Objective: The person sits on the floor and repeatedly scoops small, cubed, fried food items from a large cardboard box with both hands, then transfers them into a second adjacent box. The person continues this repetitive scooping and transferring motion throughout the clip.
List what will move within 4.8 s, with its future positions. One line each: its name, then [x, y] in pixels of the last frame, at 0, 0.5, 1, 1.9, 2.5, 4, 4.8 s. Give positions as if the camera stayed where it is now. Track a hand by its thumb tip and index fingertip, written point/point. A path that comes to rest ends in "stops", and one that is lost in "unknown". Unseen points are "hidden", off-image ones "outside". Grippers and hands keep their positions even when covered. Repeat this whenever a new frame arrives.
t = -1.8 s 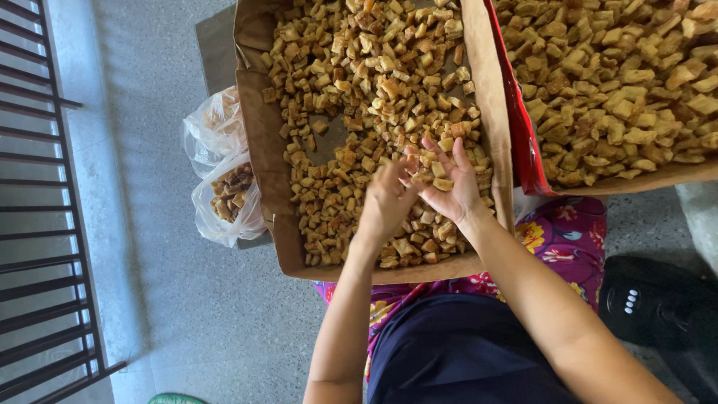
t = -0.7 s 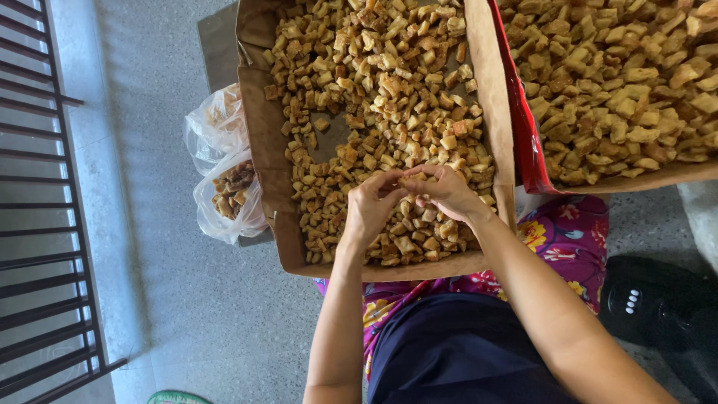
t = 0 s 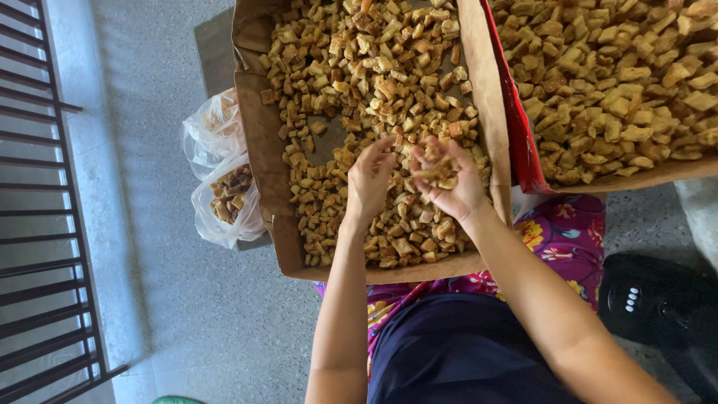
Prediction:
handful of fried food cubes: [435, 168] [496, 120] [446, 162] [432, 169] [437, 167] [432, 168] hidden
left hand: [389, 157]/[391, 139] [483, 183]/[465, 134] [391, 193]/[378, 178] [383, 175]/[394, 153] [402, 214]/[396, 194] [381, 147]/[393, 135] [448, 225]/[425, 186]
right hand: [451, 138]/[428, 140] [531, 87]/[502, 81] [475, 134]/[444, 131] [461, 140]/[428, 137] [461, 140]/[435, 141] [460, 140]/[428, 141] [644, 19]/outside

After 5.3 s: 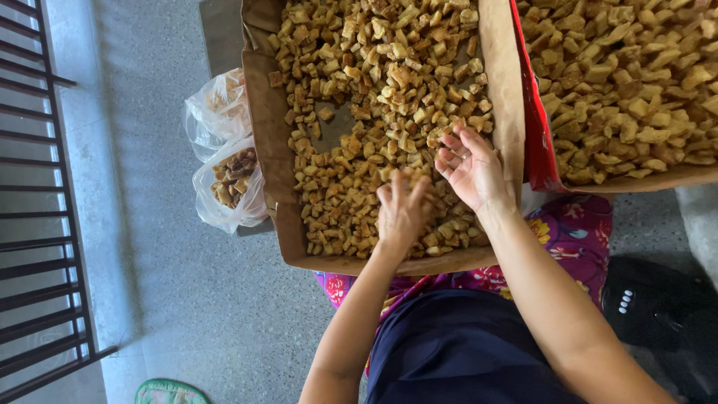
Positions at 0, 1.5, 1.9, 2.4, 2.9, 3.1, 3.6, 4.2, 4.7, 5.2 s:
handful of fried food cubes: hidden [428, 175] [422, 179] [425, 179] [428, 177] [429, 174] [424, 184] [435, 179] [446, 172] [464, 159]
left hand: [426, 208]/[427, 180] [416, 170]/[404, 153] [397, 165]/[407, 163] [405, 164]/[410, 168] [392, 171]/[411, 164] [392, 171]/[410, 166] [409, 169]/[402, 168] [393, 164]/[399, 162] [413, 170]/[414, 142] [423, 176]/[409, 151]
right hand: [466, 135]/[460, 131] [438, 163]/[422, 159] [427, 175]/[420, 166] [429, 168]/[418, 170] [442, 158]/[422, 168] [443, 159]/[424, 158] [421, 176]/[408, 169] [446, 149]/[424, 157] [465, 143]/[441, 151] [486, 137]/[469, 131]

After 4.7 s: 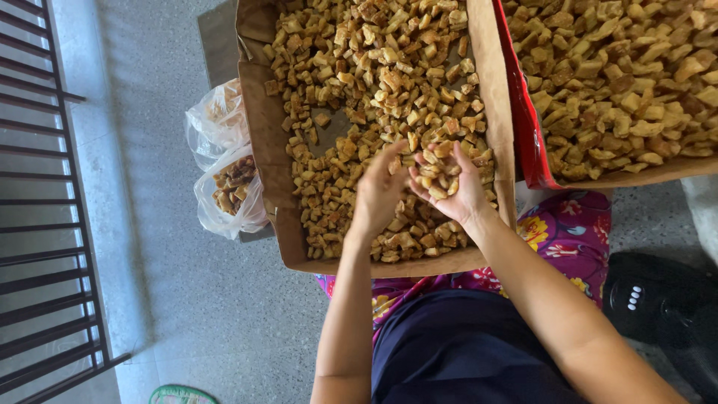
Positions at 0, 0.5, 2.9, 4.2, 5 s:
handful of fried food cubes: [438, 172] [455, 159] hidden hidden hidden
left hand: [404, 172]/[404, 144] [417, 177]/[402, 153] [453, 229]/[433, 186] [435, 150]/[451, 140] [427, 256]/[402, 210]
right hand: [456, 143]/[432, 152] [477, 136]/[460, 130] outside [467, 136]/[433, 136] [474, 131]/[446, 128]

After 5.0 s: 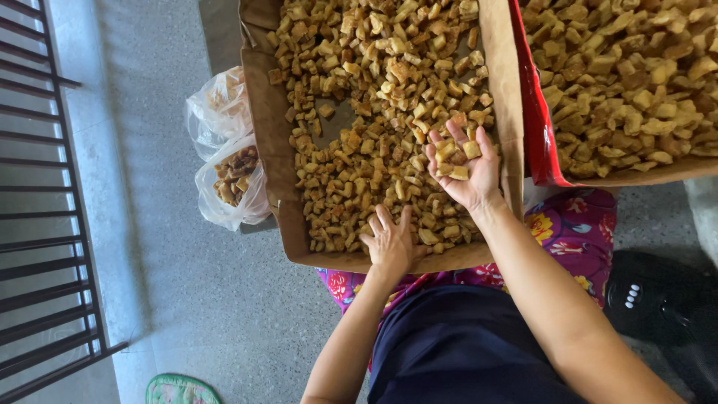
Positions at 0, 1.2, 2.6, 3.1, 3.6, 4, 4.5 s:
handful of fried food cubes: [454, 157] [452, 157] [457, 157] [620, 73] hidden hidden hidden
left hand: [428, 252]/[404, 206] [436, 131]/[442, 125] [436, 138]/[444, 127] [426, 173]/[406, 143] [495, 208]/[488, 151] [427, 200]/[412, 165] [438, 164]/[437, 154]
right hand: [481, 128]/[452, 124] [478, 129]/[444, 130] [476, 132]/[450, 131] [666, 39]/[640, 53] [558, 88]/[561, 77] [495, 122]/[494, 113] [490, 129]/[464, 128]

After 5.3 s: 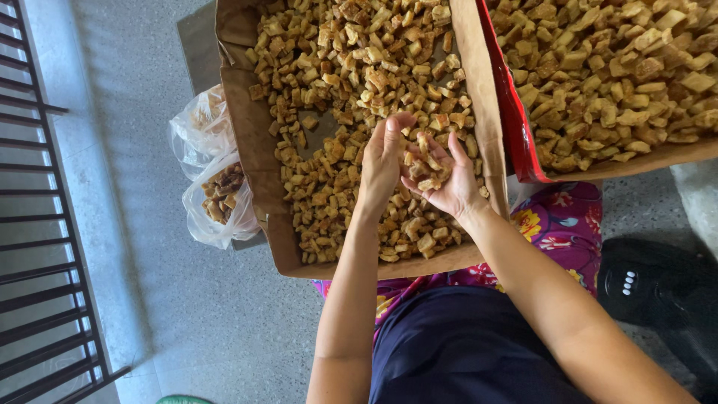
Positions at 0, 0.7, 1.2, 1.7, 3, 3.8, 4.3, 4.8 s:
handful of fried food cubes: [425, 164] [431, 168] [447, 155] [441, 158] [437, 165] [436, 161] [581, 65] hidden
left hand: [389, 123]/[410, 118] [394, 130]/[422, 120] [445, 220]/[425, 177] [395, 212]/[393, 196] [410, 155]/[413, 129] [360, 198]/[349, 184] [358, 216]/[315, 198] [416, 190]/[397, 162]
right hand: [459, 132]/[418, 132] [457, 134]/[421, 138] [473, 127]/[444, 126] [471, 129]/[439, 122] [458, 133]/[426, 135] [459, 132]/[434, 132] [634, 21]/[592, 28] [598, 25]/[581, 30]

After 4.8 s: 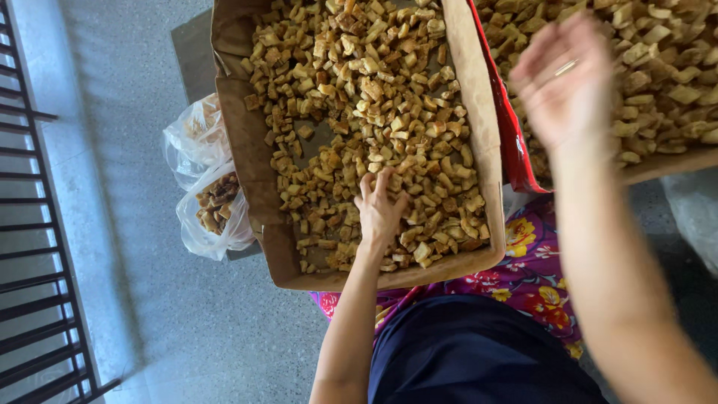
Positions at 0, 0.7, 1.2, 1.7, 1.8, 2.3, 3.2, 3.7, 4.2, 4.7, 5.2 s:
handful of fried food cubes: hidden [426, 176] [421, 177] [417, 184] [416, 183] [420, 176] [430, 167] [425, 174] [428, 171] [532, 95] hidden
left hand: [407, 197]/[389, 169] [349, 162]/[366, 161] [360, 170]/[381, 169] [376, 151]/[396, 146] [378, 150]/[399, 146] [363, 162]/[370, 156] [364, 195]/[366, 187] [404, 155]/[409, 143] [371, 166]/[374, 157] [418, 202]/[402, 166] [469, 242]/[484, 212]
right hand: [584, 37]/[568, 41] [453, 140]/[414, 143] [452, 141]/[409, 141] [443, 144]/[399, 151] [440, 143]/[396, 151] [444, 141]/[412, 149] [442, 148]/[425, 137] [442, 146]/[414, 144] [446, 144]/[419, 145] [572, 61]/[538, 76] [535, 70]/[537, 59]

